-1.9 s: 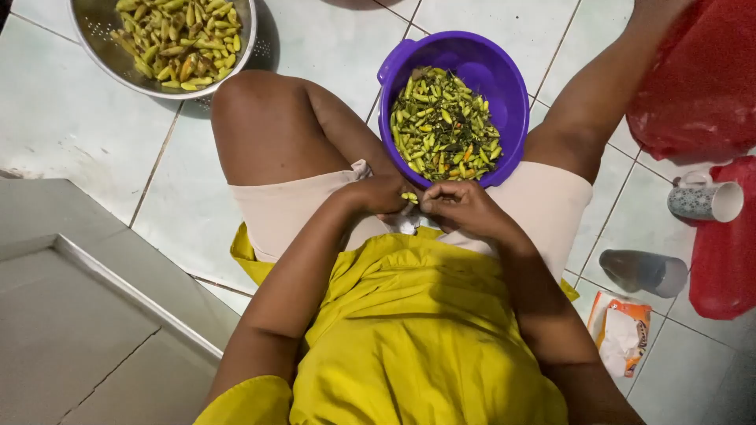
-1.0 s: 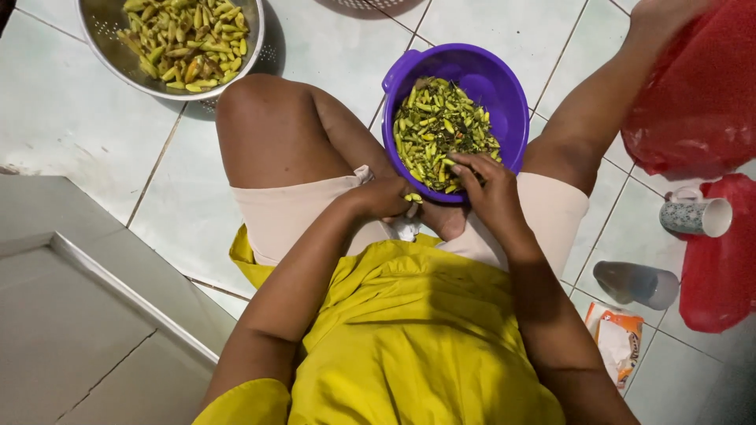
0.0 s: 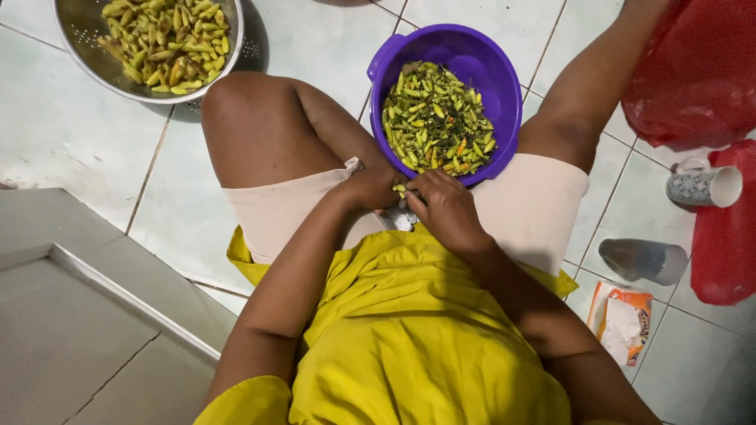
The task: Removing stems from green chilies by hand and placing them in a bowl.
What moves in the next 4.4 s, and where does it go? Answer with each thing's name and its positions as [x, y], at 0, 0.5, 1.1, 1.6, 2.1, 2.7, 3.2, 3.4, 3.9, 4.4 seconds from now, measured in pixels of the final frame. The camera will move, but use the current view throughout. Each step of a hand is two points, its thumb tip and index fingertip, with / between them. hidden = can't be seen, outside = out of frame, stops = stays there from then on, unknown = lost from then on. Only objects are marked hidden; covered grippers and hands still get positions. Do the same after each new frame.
left hand: [400, 197]/[400, 197] [396, 209]/[402, 212] [401, 204]/[404, 214] [399, 205]/[406, 208] [402, 198]/[407, 205] [405, 195]/[411, 199] [404, 198]/[406, 200] [411, 204]/[414, 199] [404, 197]/[413, 201] [412, 191]/[416, 189]
right hand: [409, 194]/[412, 190] [413, 200]/[411, 195] [445, 159]/[446, 132] [413, 168]/[419, 156] [448, 159]/[447, 143] [421, 189]/[416, 166] [403, 191]/[396, 180] [409, 192]/[405, 182] [425, 67]/[418, 47] [456, 156]/[455, 135]

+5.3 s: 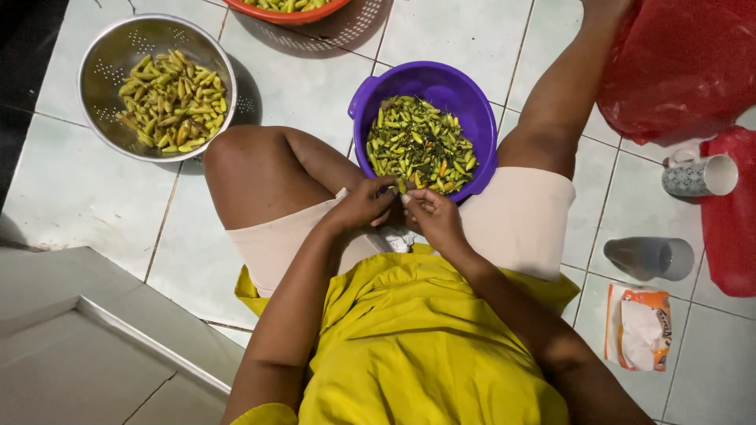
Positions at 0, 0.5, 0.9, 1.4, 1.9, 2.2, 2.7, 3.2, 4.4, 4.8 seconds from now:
brownish green chili: [402, 187] [402, 183] [406, 178] [403, 182] [397, 178] [398, 178] [392, 177] [392, 171] hidden hidden
left hand: [390, 198]/[408, 188] [400, 189]/[410, 183] [391, 188]/[407, 177] [398, 185]/[406, 187] [388, 178]/[396, 189] [392, 177]/[392, 190] [392, 179]/[398, 189] [390, 181]/[402, 179] [384, 171]/[384, 178] [384, 176]/[389, 176]
right hand: [404, 200]/[406, 196] [406, 195]/[402, 194] [408, 189]/[404, 190] [399, 193]/[395, 187] [419, 182]/[412, 179] [461, 170]/[458, 151] [456, 170]/[455, 157] [406, 168]/[411, 153] [401, 182]/[402, 173] [402, 183]/[405, 171]

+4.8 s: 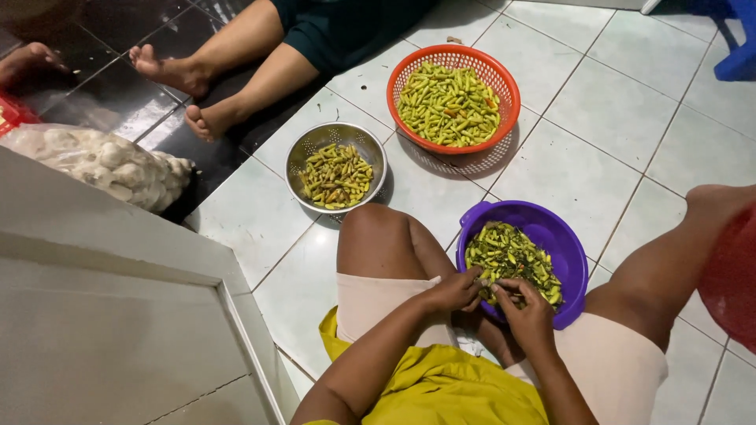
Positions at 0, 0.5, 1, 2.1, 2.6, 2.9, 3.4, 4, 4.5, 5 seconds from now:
green chili with stem: hidden hidden hidden hidden hidden [502, 196] [471, 207] stops
left hand: [481, 284]/[484, 286] [485, 286]/[490, 275] [479, 276]/[484, 275] [480, 283]/[482, 278] [484, 284]/[484, 281] [481, 283]/[484, 283] [477, 283]/[484, 281] [480, 276]/[480, 282] [473, 271]/[481, 276] [469, 264]/[479, 266]
right hand: [496, 294]/[501, 286] [521, 277]/[520, 268] [547, 304]/[547, 291] [503, 295]/[508, 287] [522, 230]/[524, 217] [517, 191]/[523, 182] [494, 273]/[494, 268] [490, 286]/[491, 282] [488, 280]/[488, 277] [484, 271]/[483, 266]

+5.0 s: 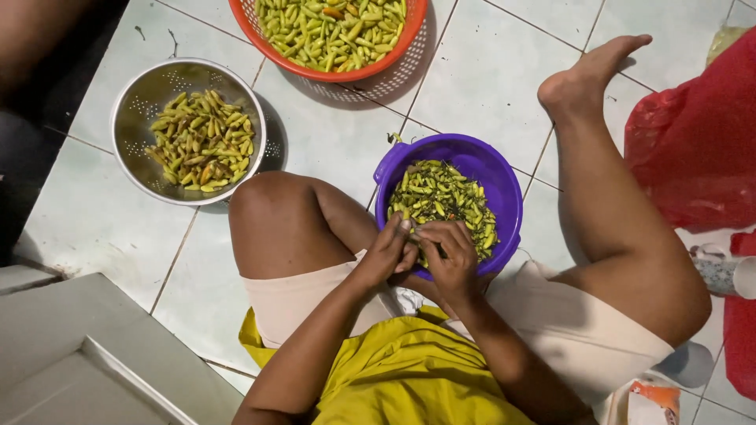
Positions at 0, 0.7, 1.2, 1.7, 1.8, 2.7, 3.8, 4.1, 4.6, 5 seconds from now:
green chili with stem: [395, 138] [395, 138] [391, 137] [411, 136] [430, 179] hidden hidden hidden hidden hidden
small bunch of green chilies: hidden hidden hidden hidden hidden hidden [425, 233] [428, 239] [413, 235] [409, 229]
left hand: [403, 223]/[415, 220] [388, 212]/[403, 215] [392, 215]/[401, 217] [395, 217]/[402, 216] [400, 217]/[408, 214] [393, 222]/[410, 218] [420, 246]/[427, 224] [420, 245]/[429, 224] [416, 240]/[420, 239] [404, 233]/[416, 236]
right hand: [421, 235]/[418, 232] [424, 239]/[417, 231] [402, 139]/[402, 134] [604, 38]/[609, 31] [624, 37]/[623, 29] [442, 118]/[436, 102] [475, 234]/[471, 217] [446, 243]/[444, 227] [432, 235]/[434, 228] [460, 221]/[466, 218]

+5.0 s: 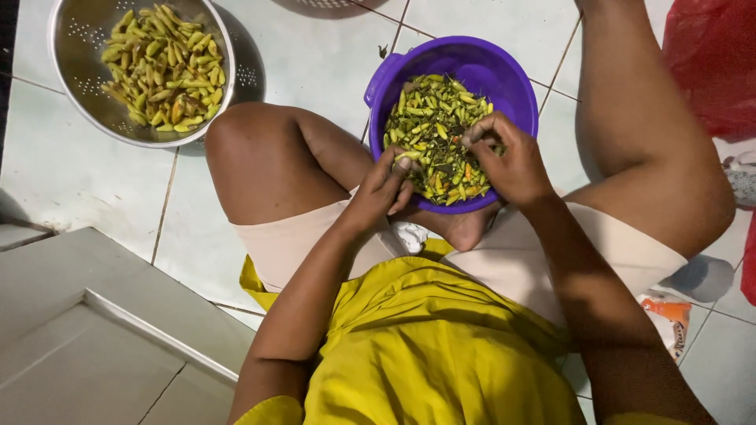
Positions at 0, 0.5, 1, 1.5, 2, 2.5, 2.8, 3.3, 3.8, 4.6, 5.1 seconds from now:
small bunch of green chilies: [408, 156] [410, 157] [419, 170] [420, 182] [420, 176] [417, 171] [420, 169] [419, 172] [432, 182] [436, 194] [431, 188]
left hand: [402, 160]/[416, 163] [404, 162]/[419, 164] [419, 180]/[431, 178] [422, 196]/[427, 176] [423, 187]/[429, 172] [418, 183]/[424, 171] [418, 180]/[421, 166] [424, 182]/[429, 166] [433, 198]/[434, 177] [429, 210]/[433, 196] [427, 202]/[435, 190]
right hand: [466, 143]/[473, 139] [463, 176]/[463, 166] [439, 170]/[431, 152] [428, 184]/[432, 173] [473, 146]/[472, 118] [451, 175]/[452, 157] [447, 189]/[442, 178] [444, 165]/[445, 158] [436, 181]/[439, 176] [458, 145]/[460, 139] [462, 170]/[460, 157]

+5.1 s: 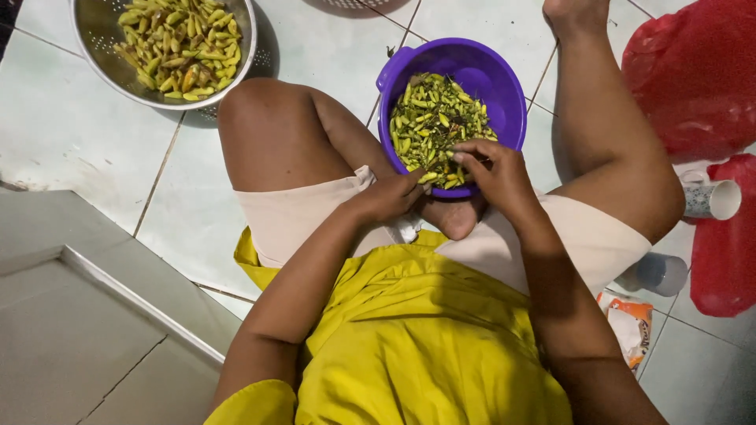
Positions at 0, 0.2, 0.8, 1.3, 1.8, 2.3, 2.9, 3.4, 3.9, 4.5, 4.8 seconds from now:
small bunch of green chilies: [426, 178] [430, 176] [422, 182] [421, 185] [424, 187] [424, 186] [425, 178] [416, 186] [415, 195] [422, 191] [424, 188]
left hand: [423, 190]/[429, 182] [423, 189]/[430, 182] [423, 198]/[420, 187] [422, 204]/[421, 200] [418, 202]/[419, 194] [423, 201]/[422, 196] [422, 195]/[421, 194] [421, 200]/[426, 196] stops
right hand: [457, 161]/[455, 150] [451, 188]/[448, 177] [430, 186]/[431, 181] [427, 189]/[429, 185] [422, 162]/[427, 143] [470, 151]/[469, 139] [447, 179]/[446, 172] [420, 187]/[425, 183] [418, 202]/[420, 193] [453, 143]/[455, 128] [456, 142]/[454, 127]

